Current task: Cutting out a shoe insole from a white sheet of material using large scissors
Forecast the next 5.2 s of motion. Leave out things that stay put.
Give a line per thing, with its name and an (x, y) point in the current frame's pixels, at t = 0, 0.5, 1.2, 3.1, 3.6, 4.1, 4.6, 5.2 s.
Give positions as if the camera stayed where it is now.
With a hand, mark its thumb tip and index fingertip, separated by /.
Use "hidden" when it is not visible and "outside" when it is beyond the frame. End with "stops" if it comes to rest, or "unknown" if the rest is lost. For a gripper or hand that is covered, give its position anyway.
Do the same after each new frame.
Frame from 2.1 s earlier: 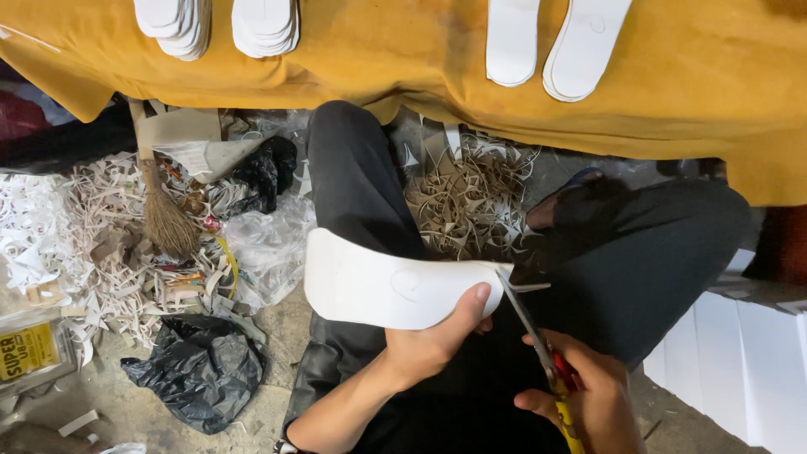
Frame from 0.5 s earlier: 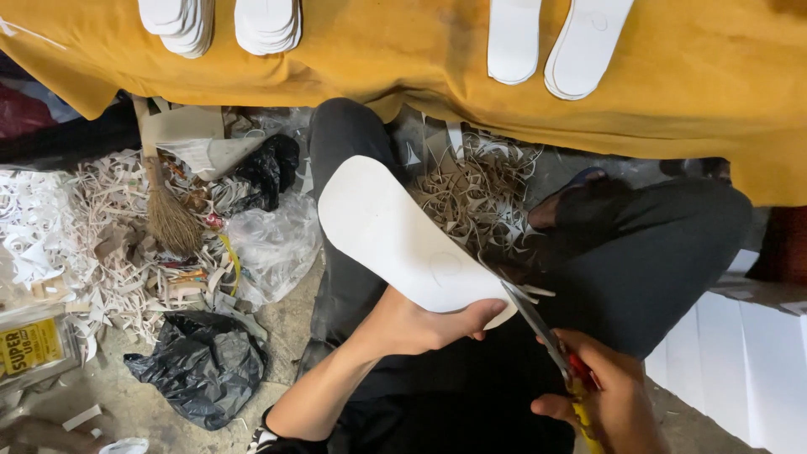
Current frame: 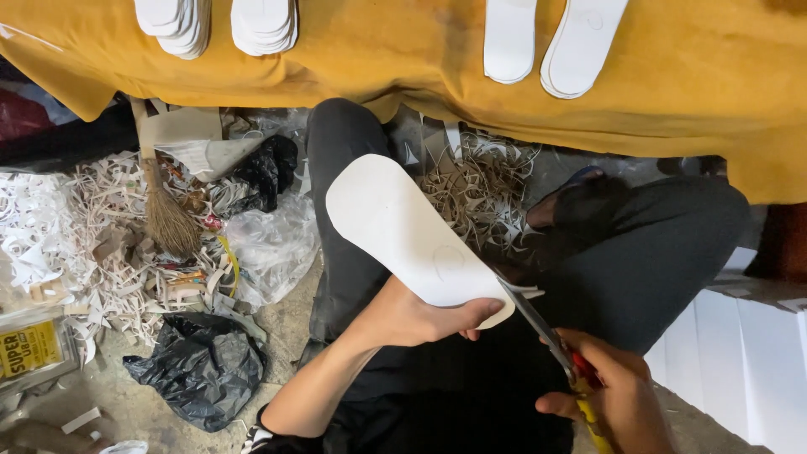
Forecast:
large scissors with yellow and red handles: (564, 361) (566, 364) (549, 291) hidden hidden (513, 245) (586, 336) (537, 358)
white cut insole: (412, 242) (427, 242) (470, 217) outside outside stops
white sheet with traced insole outline: hidden hidden hidden hidden hidden outside (522, 300) (446, 329)
left hand: (491, 307)/(489, 305) (494, 310)/(492, 304) (516, 274)/(530, 218) outside outside (737, 129)/(800, 36) (486, 358)/(494, 325) (452, 311)/(448, 302)
right hand: (529, 402)/(551, 341) (533, 394)/(553, 348) (522, 301)/(513, 296) unknown

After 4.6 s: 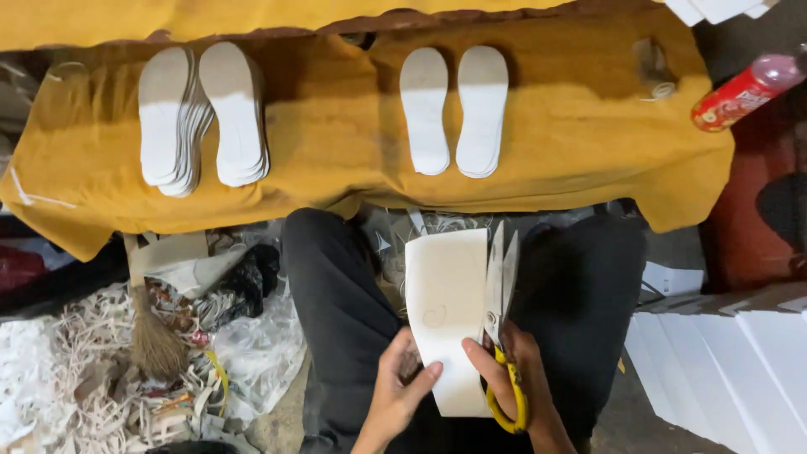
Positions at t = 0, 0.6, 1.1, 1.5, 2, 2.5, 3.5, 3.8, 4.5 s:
large scissors with yellow and red handles: (496, 330) (482, 370) (474, 389) (476, 394) (476, 393) (478, 396) stops
white sheet with traced insole outline: (450, 318) (395, 334) (389, 334) (389, 333) (391, 330) (391, 332) (397, 337) (399, 338) (406, 345)
left hand: (439, 369)/(439, 343) (396, 320)/(394, 318) (394, 321)/(389, 323) (395, 322)/(391, 321) (398, 322)/(391, 322) (398, 320)/(397, 329) (405, 326)/(404, 337) (404, 326)/(404, 339) (411, 332)/(409, 345)
right hand: (472, 349)/(467, 330) (459, 384)/(464, 365) (454, 416)/(460, 386) (453, 423)/(461, 384) (453, 419)/(463, 390) (454, 416)/(467, 396) (450, 425)/(467, 389) (455, 418)/(471, 396) (455, 419)/(470, 395)

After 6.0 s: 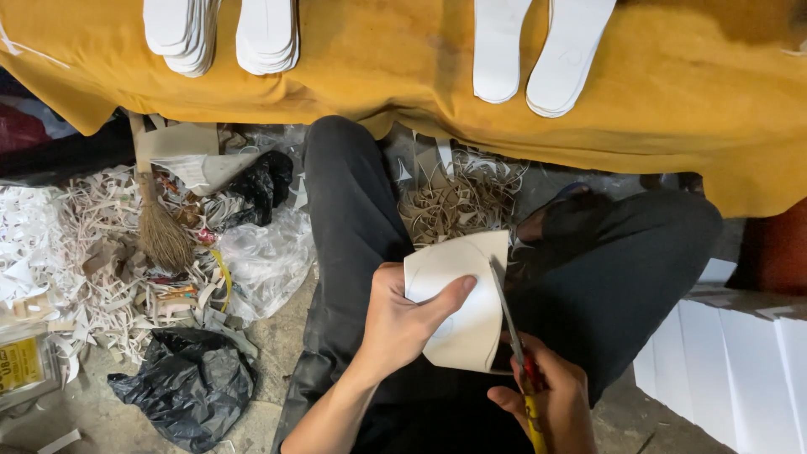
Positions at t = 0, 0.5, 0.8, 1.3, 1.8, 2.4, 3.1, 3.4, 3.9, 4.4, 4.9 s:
large scissors with yellow and red handles: (520, 356) (519, 356) (520, 356) (524, 358) (526, 360) (534, 362) (540, 365) (541, 365) (557, 352) (528, 350) (522, 353)
white sheet with traced insole outline: (462, 305) (458, 304) (460, 308) (461, 312) (461, 318) (464, 318) (460, 322) (456, 324) (448, 326) (430, 310) (412, 298)
left hand: (465, 285)/(464, 295) (465, 285)/(466, 289) (467, 283)/(468, 292) (470, 288)/(469, 294) (473, 297)/(464, 306) (476, 297)/(463, 310) (476, 299)/(472, 301) (476, 305)/(470, 308) (375, 266)/(424, 291) (497, 337)/(502, 295) (489, 273)/(504, 305)
right hand: (485, 388)/(504, 339) (484, 386)/(506, 345) (487, 393)/(506, 345) (492, 392)/(510, 354) (498, 391)/(513, 358) (502, 397)/(521, 356) (506, 402)/(528, 353) (507, 401)/(532, 353) (519, 379)/(536, 338) (488, 382)/(508, 340) (481, 385)/(504, 345)

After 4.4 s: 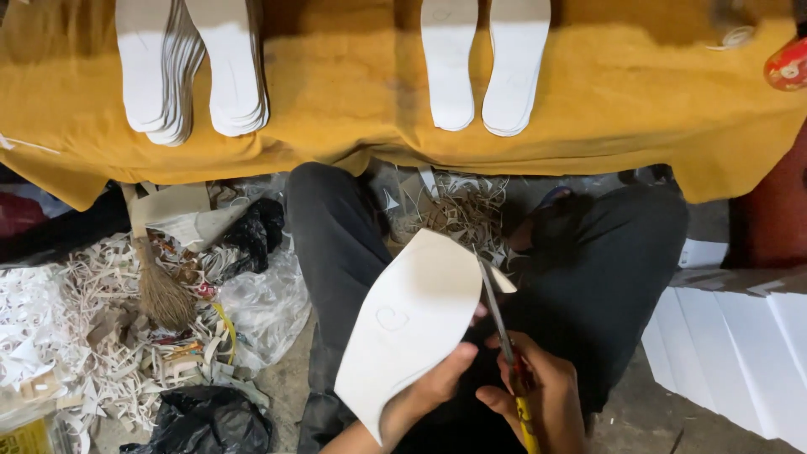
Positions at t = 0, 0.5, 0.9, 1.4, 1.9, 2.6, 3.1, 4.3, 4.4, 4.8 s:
white sheet with traced insole outline: (406, 328) (384, 318) (388, 320) (383, 318) (384, 307) stops
left hand: (470, 345)/(473, 305) (451, 285)/(471, 314) (455, 299)/(473, 322) (447, 290)/(466, 311) (438, 290)/(463, 301) (447, 295)/(459, 297) (448, 300)/(458, 300) (441, 300)/(455, 307) (437, 296)/(452, 303) (446, 300)/(455, 311)

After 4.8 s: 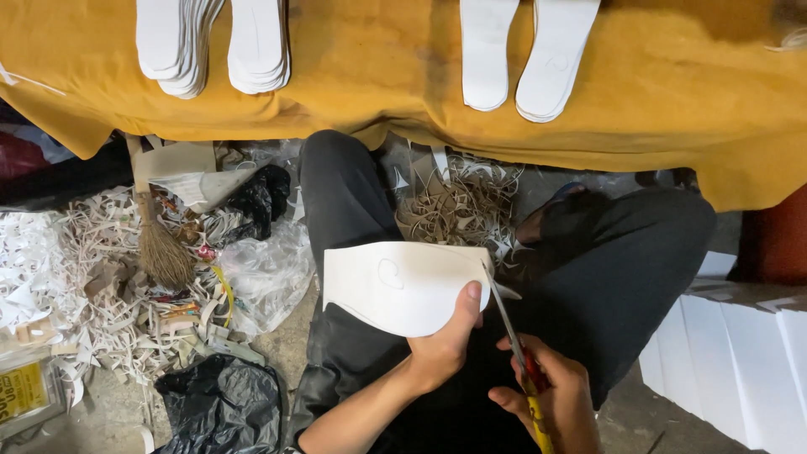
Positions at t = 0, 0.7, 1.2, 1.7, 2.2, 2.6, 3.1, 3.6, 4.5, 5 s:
white sheet with traced insole outline: (403, 285) (398, 270) (398, 257) (396, 248) (397, 248) (406, 246) (413, 245) (425, 242) (402, 216) (414, 219)
left hand: (473, 288)/(480, 300) (469, 287)/(471, 289) (460, 281)/(454, 264) (461, 291)/(454, 267) (469, 299)/(465, 279) (469, 303)/(465, 283) (470, 306)/(467, 281) (449, 293)/(451, 265) (458, 281)/(454, 262) (464, 285)/(461, 266)

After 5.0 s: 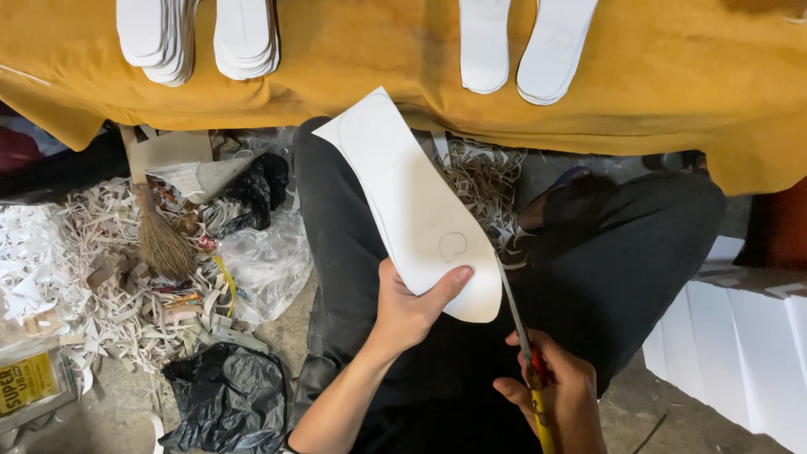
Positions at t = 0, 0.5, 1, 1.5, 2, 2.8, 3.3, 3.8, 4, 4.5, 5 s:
large scissors with yellow and red handles: (526, 352) (525, 351) (553, 345) (532, 338) (528, 349) (522, 351) (528, 353) (537, 353) (537, 354) (539, 356) (546, 357)
white sheet with traced insole outline: (412, 208) (418, 210) (448, 215) (471, 286) (459, 308) (452, 301) (457, 303) (454, 307) (454, 309) (462, 313) (454, 311)
left hand: (465, 275)/(462, 256) (466, 278)/(462, 253) (478, 293)/(478, 269) (460, 299)/(470, 236) (466, 289)/(468, 292) (456, 275)/(460, 295) (470, 286)/(468, 301) (467, 287)/(469, 290) (467, 292)/(464, 306) (479, 300)/(482, 301) (470, 300)/(468, 302)
right hand: (489, 381)/(512, 348) (488, 379)/(509, 341) (515, 355)/(523, 329) (508, 351)/(504, 358) (503, 393)/(506, 341) (492, 383)/(509, 343) (492, 386)/(511, 346) (500, 392)/(526, 340) (501, 395)/(526, 342) (504, 398)/(523, 340) (512, 401)/(535, 344)

